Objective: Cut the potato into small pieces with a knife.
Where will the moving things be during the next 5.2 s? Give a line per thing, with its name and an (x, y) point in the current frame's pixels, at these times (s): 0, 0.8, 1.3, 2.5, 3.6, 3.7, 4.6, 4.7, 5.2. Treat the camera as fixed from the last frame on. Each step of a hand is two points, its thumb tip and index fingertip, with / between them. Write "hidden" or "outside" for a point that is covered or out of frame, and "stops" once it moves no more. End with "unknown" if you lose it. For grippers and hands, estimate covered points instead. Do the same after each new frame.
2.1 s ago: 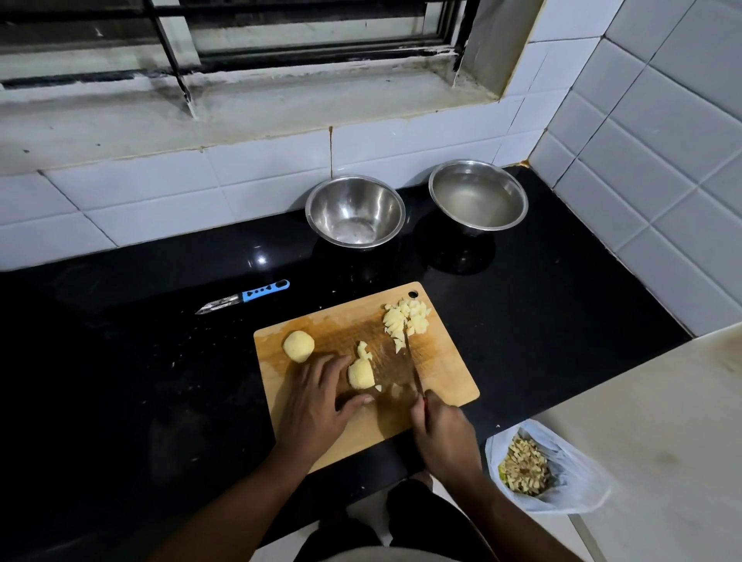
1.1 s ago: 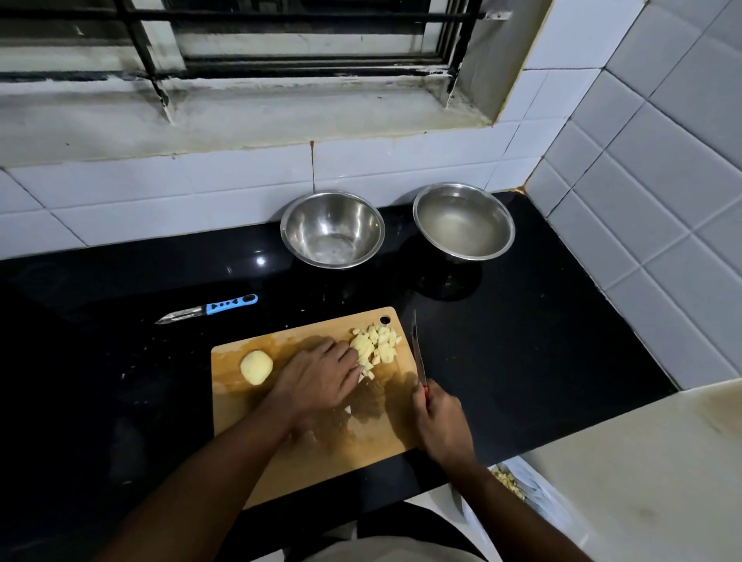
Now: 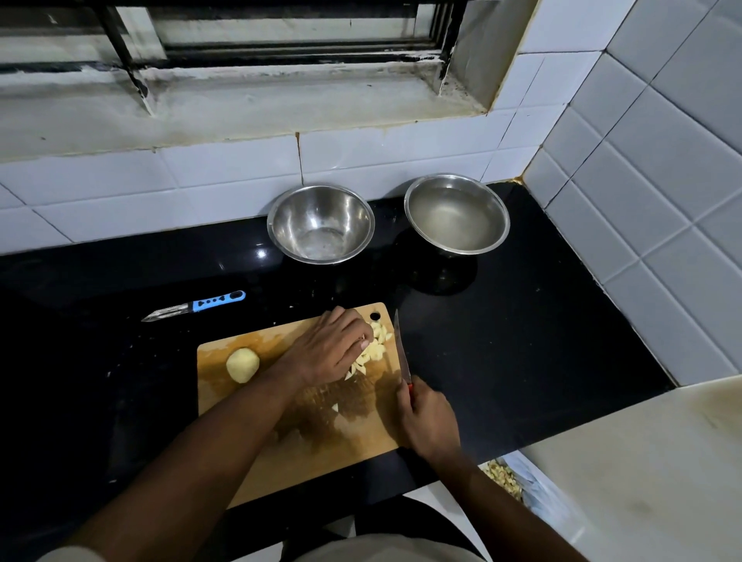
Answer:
red-handled kitchen knife: (402, 355) (402, 354) (400, 351) (333, 401) (306, 393) (306, 392) (333, 440) (328, 419) (300, 397)
peeled potato half: (242, 365) (242, 365) hidden (309, 398) (298, 400) stops
left hand: (365, 338)/(366, 338) (348, 334)/(331, 306) (265, 345)/(257, 317) (311, 415)/(307, 381) (297, 415)/(297, 388) (296, 417)/(299, 378) (295, 415)/(303, 386) (293, 417)/(295, 393) (293, 417)/(293, 394)
right hand: (398, 382)/(393, 394) (397, 378)/(396, 396) (395, 378)/(396, 389) (332, 425)/(337, 413) (308, 421)/(315, 433) (312, 425)/(318, 427) (332, 479)/(339, 493) (325, 449)/(331, 464) (300, 430)/(306, 445)

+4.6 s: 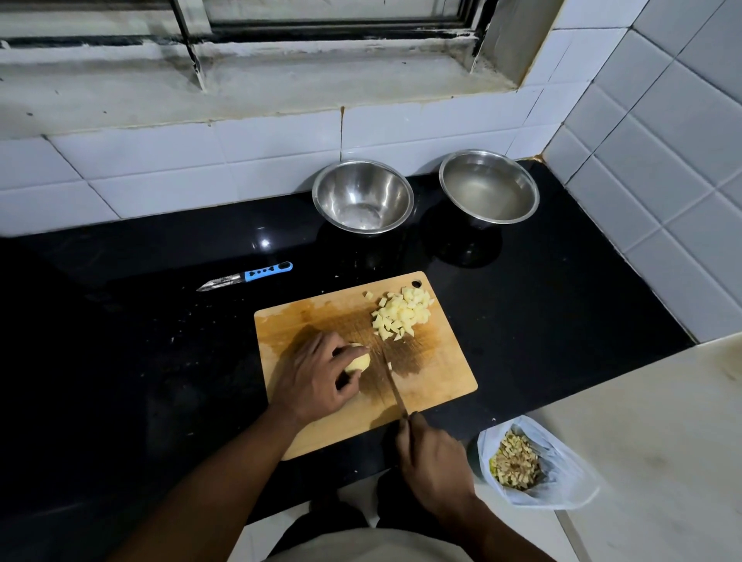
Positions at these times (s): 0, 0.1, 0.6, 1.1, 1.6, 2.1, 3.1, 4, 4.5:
red-handled kitchen knife: (395, 390) (390, 372) (363, 353) (363, 365) (379, 409) (410, 374) (401, 375) (360, 358) (359, 361)
right hand: (400, 423)/(405, 437) (391, 397)/(395, 412) (367, 380)/(370, 396) (367, 389)/(376, 397) (391, 451)/(398, 464) (410, 402)/(415, 418) (406, 404)/(407, 414) (365, 384)/(366, 396) (365, 395)/(368, 395)

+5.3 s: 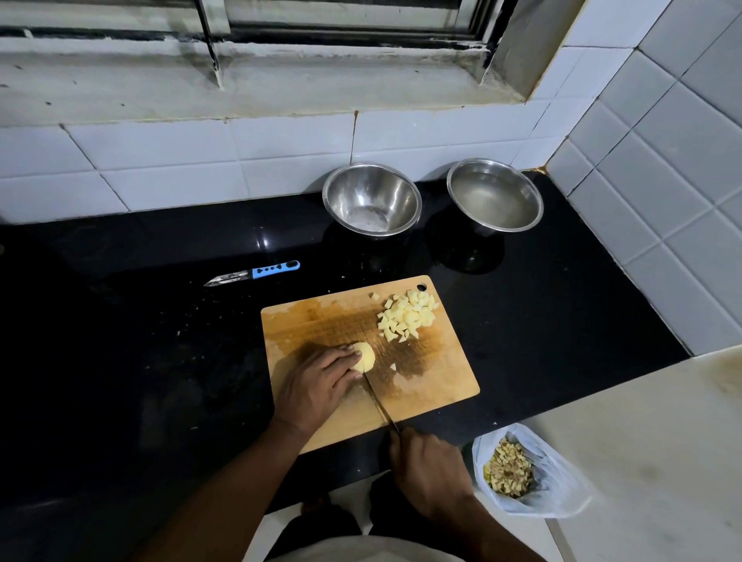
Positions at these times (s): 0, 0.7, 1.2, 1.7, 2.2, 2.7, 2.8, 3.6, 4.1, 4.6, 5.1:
red-handled kitchen knife: (381, 408) (357, 358) (355, 362) (375, 398) (357, 365) (354, 362) (354, 363) (364, 400) (386, 399) (410, 379) (386, 383)
left hand: (355, 378)/(356, 357) (345, 378)/(353, 362) (343, 377)/(352, 363) (344, 376)/(350, 364) (344, 371)/(351, 365) (338, 382)/(350, 367) (339, 378)/(351, 366) (343, 372)/(349, 365) (345, 372)/(347, 355) (367, 377)/(373, 334) (372, 369)/(363, 336)
right hand: (396, 431)/(399, 443) (362, 382)/(366, 395) (366, 401)/(369, 397) (383, 429)/(388, 443) (362, 389)/(367, 404) (363, 408)/(370, 404) (363, 407)/(369, 403) (381, 450)/(387, 455) (395, 426)/(401, 441) (413, 408)/(413, 417) (390, 412)/(392, 412)

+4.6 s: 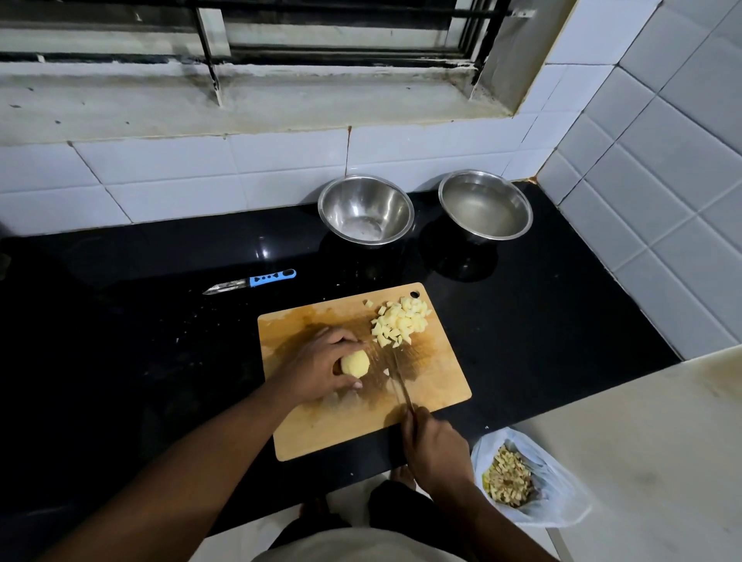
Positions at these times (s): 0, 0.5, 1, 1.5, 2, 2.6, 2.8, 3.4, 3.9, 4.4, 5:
red-handled kitchen knife: (402, 384) (379, 388) (368, 376) (374, 383) (365, 369) (366, 366) (366, 366) (378, 363) (362, 356) (359, 348) (368, 388)
left hand: (361, 382)/(366, 340) (366, 374)/(357, 342) (357, 383)/(342, 343) (351, 377)/(368, 347) (354, 377)/(346, 344) (343, 379)/(342, 354) (346, 375)/(343, 352) (348, 371)/(352, 357) stops
right hand: (405, 412)/(405, 421) (382, 416)/(385, 416) (367, 413)/(371, 408) (367, 411)/(378, 410) (366, 399)/(373, 388) (368, 395)/(372, 394) (368, 395)/(372, 395) (374, 382)/(374, 392) (361, 382)/(365, 386) (348, 379)/(359, 392) (374, 412)/(376, 415)

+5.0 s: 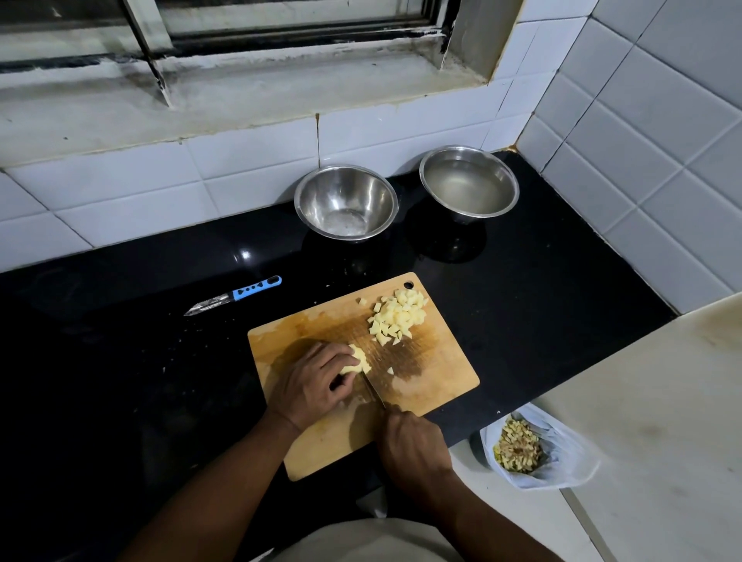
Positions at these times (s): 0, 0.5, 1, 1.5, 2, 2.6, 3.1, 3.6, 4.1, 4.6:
red-handled kitchen knife: (374, 392) (363, 357) (354, 358) (363, 387) (369, 394) (349, 361) (346, 366) (360, 386) (348, 368) (345, 367)
left hand: (350, 373)/(353, 364) (346, 379)/(348, 359) (345, 375)/(346, 359) (345, 376)/(344, 364) (343, 378)/(342, 366) (342, 377)/(340, 366) (341, 377)/(341, 366) (339, 379)/(336, 370) stops
right hand: (384, 416)/(386, 418) (366, 388)/(371, 409) (362, 390)/(367, 396) (371, 412)/(375, 405) (377, 428)/(382, 430) (358, 391)/(361, 393) (358, 396)/(364, 394) (368, 419)/(373, 423) (351, 398)/(356, 409) (351, 402)/(356, 402)

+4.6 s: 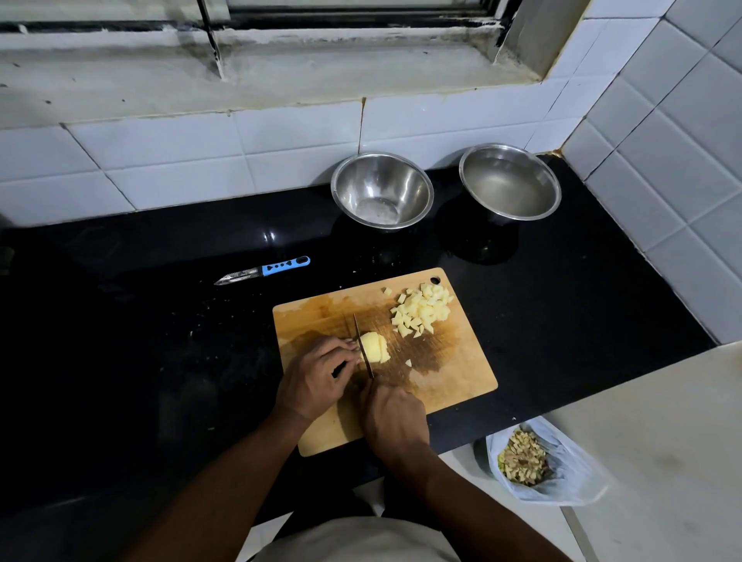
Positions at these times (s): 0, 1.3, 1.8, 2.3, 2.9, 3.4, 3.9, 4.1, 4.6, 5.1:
red-handled kitchen knife: (364, 353) (375, 393) (428, 356) (463, 350) (477, 307) (439, 304) (443, 308) (444, 309) (458, 305) (368, 292)
peeled potato half: (373, 348) (372, 348) (373, 349) (417, 308) hidden hidden hidden hidden hidden hidden
left hand: (353, 361)/(354, 355) (353, 357)/(352, 356) (367, 370)/(358, 339) (417, 319)/(394, 285) (409, 317)/(387, 279) (403, 342)/(397, 314) (406, 346)/(403, 327) (406, 339)/(398, 334) (335, 330)/(328, 323) (255, 320)/(238, 310)
right hand: (367, 388)/(371, 389) (382, 426)/(391, 422) (430, 382)/(432, 404) (466, 379)/(473, 404) (482, 335)/(481, 354) (451, 327)/(456, 338) (456, 331)/(460, 344) (460, 329)/(459, 344) (472, 327)/(470, 342) (399, 308)/(399, 313)

